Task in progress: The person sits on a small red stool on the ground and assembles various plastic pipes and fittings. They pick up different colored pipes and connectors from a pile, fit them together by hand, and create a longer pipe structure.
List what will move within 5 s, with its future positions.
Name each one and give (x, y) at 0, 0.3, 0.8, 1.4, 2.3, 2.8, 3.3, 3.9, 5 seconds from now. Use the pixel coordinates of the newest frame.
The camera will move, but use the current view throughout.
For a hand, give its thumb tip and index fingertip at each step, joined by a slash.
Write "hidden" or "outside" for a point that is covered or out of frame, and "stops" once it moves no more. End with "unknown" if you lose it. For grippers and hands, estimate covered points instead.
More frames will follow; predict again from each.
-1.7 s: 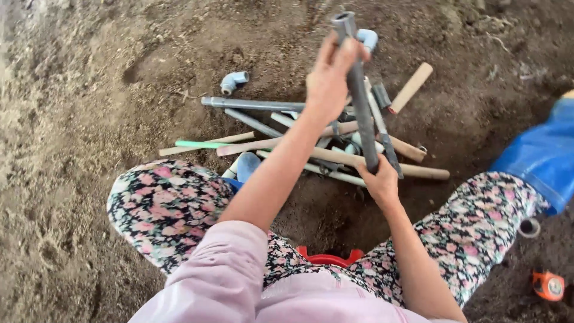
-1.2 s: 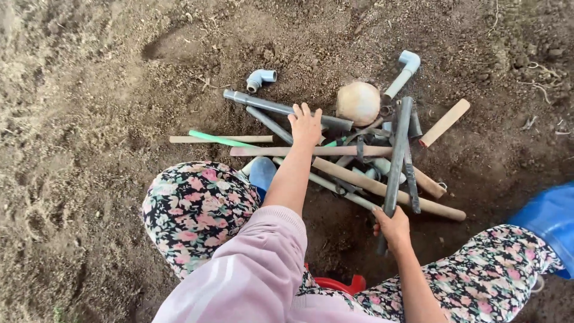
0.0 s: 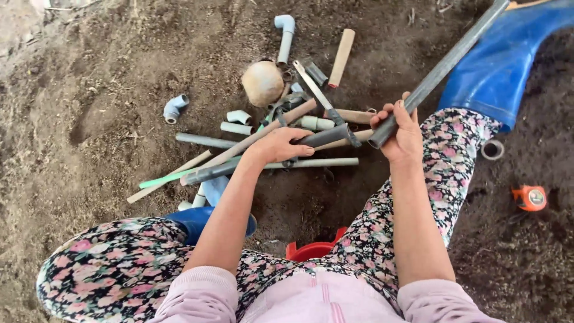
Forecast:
plain grey pipe: (439, 74) (417, 74) (336, 69) (338, 74) (338, 74) (338, 74) (338, 74) (376, 72) (391, 57)
dark grey pipe with socket end: (265, 156) (266, 153) (219, 130) (220, 133) (220, 133) (220, 133) (220, 133) (219, 132) hidden
long pink pipe: (249, 141) (249, 141) (249, 141) (249, 141) (248, 132) (290, 124) (243, 155) (245, 163) (245, 163)
saw blade with wrapped handle: (325, 101) (325, 101) (325, 101) (312, 98) (327, 85) (316, 87) (333, 89) (297, 110) (297, 110)
left hand: (316, 148)/(315, 133) (320, 152)/(319, 133) (254, 126)/(258, 114) (263, 140)/(257, 133) (260, 133)/(260, 125) (289, 132)/(289, 117) (251, 160)/(246, 149) (238, 134)/(234, 133) unknown
right hand: (398, 102)/(405, 94) (383, 105)/(394, 93) (366, 110)/(382, 91) (349, 137)/(358, 124) (366, 130)/(371, 123) (330, 122)/(330, 121) (353, 135)/(358, 112) (395, 124)/(408, 115) (355, 88)/(362, 98)

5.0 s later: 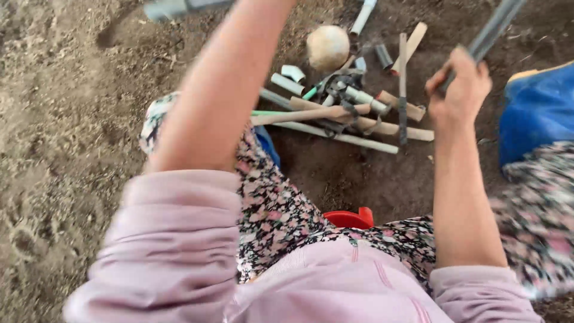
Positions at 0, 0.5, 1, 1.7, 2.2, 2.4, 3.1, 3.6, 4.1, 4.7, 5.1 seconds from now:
plain grey pipe: (489, 36) (415, 45) (429, 53) stops
dark grey pipe with socket end: hidden hidden outside (229, 37) (228, 11) (245, 24) (232, 36) (227, 35) (211, 45) (206, 56) (144, 55)
long off-white pipe: (332, 135) (332, 135) (327, 127) (311, 114) (341, 37) outside outside outside outside outside (324, 10)
right hand: (452, 52)/(454, 63) (386, 73)/(395, 71) (346, 127)/(347, 128) (356, 131)/(353, 122) (386, 59)/(388, 61) (401, 8)/(410, 12) outside outside outside (342, 1)/(328, 15) (390, 45)/(402, 44)

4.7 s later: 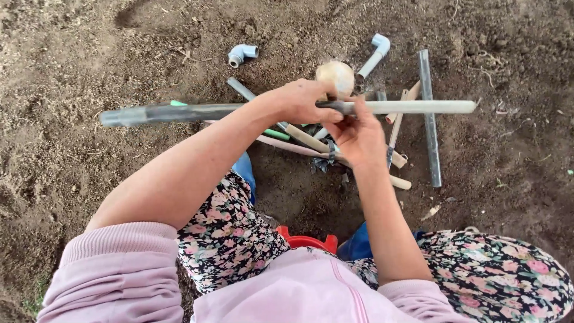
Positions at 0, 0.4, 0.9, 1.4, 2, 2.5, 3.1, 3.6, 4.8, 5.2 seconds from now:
plain grey pipe: (430, 118) (430, 118) (420, 113) (484, 89) (472, 110) (471, 111) (422, 115) stops
dark grey pipe with socket end: (229, 112) (171, 104) (172, 109) (190, 104) (182, 103) (184, 105) (180, 104) (184, 105) (187, 106) (186, 111)
long off-white pipe: (404, 107) (347, 89) (331, 83) (354, 104) (356, 113) (357, 109) (351, 88) (351, 88) (358, 86) (352, 85)
long tan pipe: (345, 159) (345, 159) (345, 159) (345, 159) (345, 159) (345, 159) (345, 159) (352, 147) (381, 132) (393, 143)
left hand: (339, 119)/(337, 103) (307, 101)/(295, 101) (292, 90)/(280, 98) (305, 103)/(297, 107) (306, 109)/(300, 111) (307, 106)/(299, 112) (302, 93)/(295, 99) stops
right hand: (362, 97)/(348, 102) (395, 111)/(405, 113) (411, 166)/(422, 166) (423, 96)/(419, 98) (436, 103)/(423, 107) (435, 104)/(423, 108) (374, 155)/(374, 155) (355, 163)/(359, 152) (357, 145)/(365, 134) (339, 154)/(340, 150)

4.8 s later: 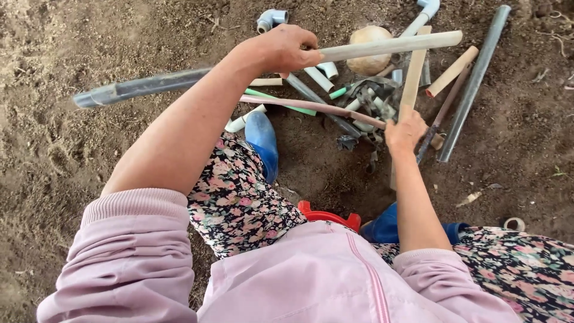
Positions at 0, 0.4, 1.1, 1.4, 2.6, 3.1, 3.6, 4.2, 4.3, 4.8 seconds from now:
dark grey pipe with socket end: (193, 78) (193, 83) (194, 88) (224, 99) (251, 96) (307, 82) (174, 66) (259, 68) (273, 80) (301, 88)
long pink pipe: (314, 106) (306, 108) (429, 70) (507, 59) (490, 76) (526, 81) (491, 76) (498, 88) (543, 67) outside
long off-white pipe: (386, 47) (381, 45) (378, 17) (423, 33) (420, 66) (417, 48) (377, 75) (383, 97) (385, 105) (385, 105)
long tan pipe: (408, 103) (415, 123) stops
left hand: (321, 55)/(314, 61) (318, 58)/(312, 64) (299, 66)/(301, 45) (328, 86)/(325, 72) (363, 92)/(359, 73) (358, 94)/(347, 74) (297, 94)/(291, 80) (362, 109)/(346, 91) (382, 106)/(367, 86) (397, 75)/(387, 58)
right hand: (391, 120)/(402, 107) (369, 130)/(371, 126) (541, 84)/(532, 94) (443, 70)/(449, 58) (364, 72)/(365, 75) (475, 58)/(449, 75) (427, 78)/(428, 80) (473, 71)/(452, 81) (490, 53)/(462, 67) (442, 11)/(445, 23)

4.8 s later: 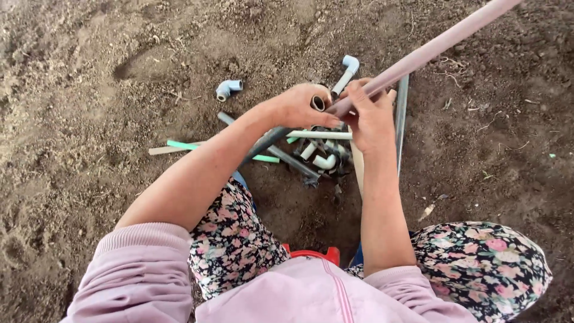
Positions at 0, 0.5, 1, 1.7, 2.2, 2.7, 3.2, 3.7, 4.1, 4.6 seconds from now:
dark grey pipe with socket end: (272, 138) (285, 137) (283, 134) (286, 121) (290, 125) (266, 141) (266, 141) (291, 132) (284, 119) (303, 118)
long pink pipe: (426, 54) (456, 53) (457, 68) (444, 82) (396, 91) (421, 85) (444, 91) (430, 102) (350, 80) (383, 59)
left hand: (336, 121)/(328, 111) (356, 121)/(346, 109) (344, 109)/(349, 97) (353, 123)/(362, 105) (344, 118)/(346, 106) (340, 129)/(348, 98) (339, 124)/(338, 104) (330, 123)/(327, 101) (324, 68)/(313, 45) (339, 80)/(349, 68)
right hand: (351, 80)/(357, 86) (368, 76)/(372, 87) (389, 77)/(392, 89) (387, 84)/(385, 97) (359, 87)/(363, 98) (377, 79)/(375, 97) (376, 83)/(382, 93) (361, 85)/(370, 97) (305, 121)/(311, 96) (327, 110)/(328, 97)

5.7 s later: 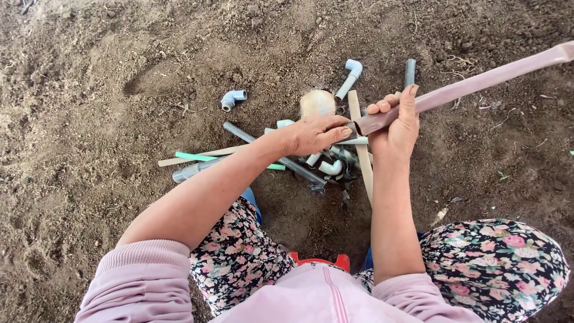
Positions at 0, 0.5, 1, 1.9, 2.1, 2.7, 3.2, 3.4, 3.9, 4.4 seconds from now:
dark grey pipe with socket end: (265, 153) (263, 148) (279, 150) (278, 148) (267, 150) (257, 151) (262, 150) (245, 146) (296, 95) (257, 107)
long pink pipe: (466, 87) (465, 93) (470, 91) (460, 86) (460, 87) (457, 81) (461, 80) (448, 79) (380, 53) (294, 66)
left hand: (348, 126)/(351, 125) (342, 117)/(346, 112) (350, 122)/(355, 117) (344, 115)/(350, 114) (343, 113)/(348, 113) (344, 123)/(346, 123) (343, 128)/(343, 125) (337, 131)/(334, 124) (324, 93)/(316, 63) (276, 47)/(270, 38)
right hand: (415, 85)/(398, 99) (397, 87)/(394, 96) (402, 88)/(398, 101) (390, 83)/(387, 98) (387, 85)/(387, 98) (375, 89)/(384, 97) (368, 90)/(377, 100) (357, 91)/(366, 101) (342, 115)/(353, 122) (340, 127)/(348, 123)

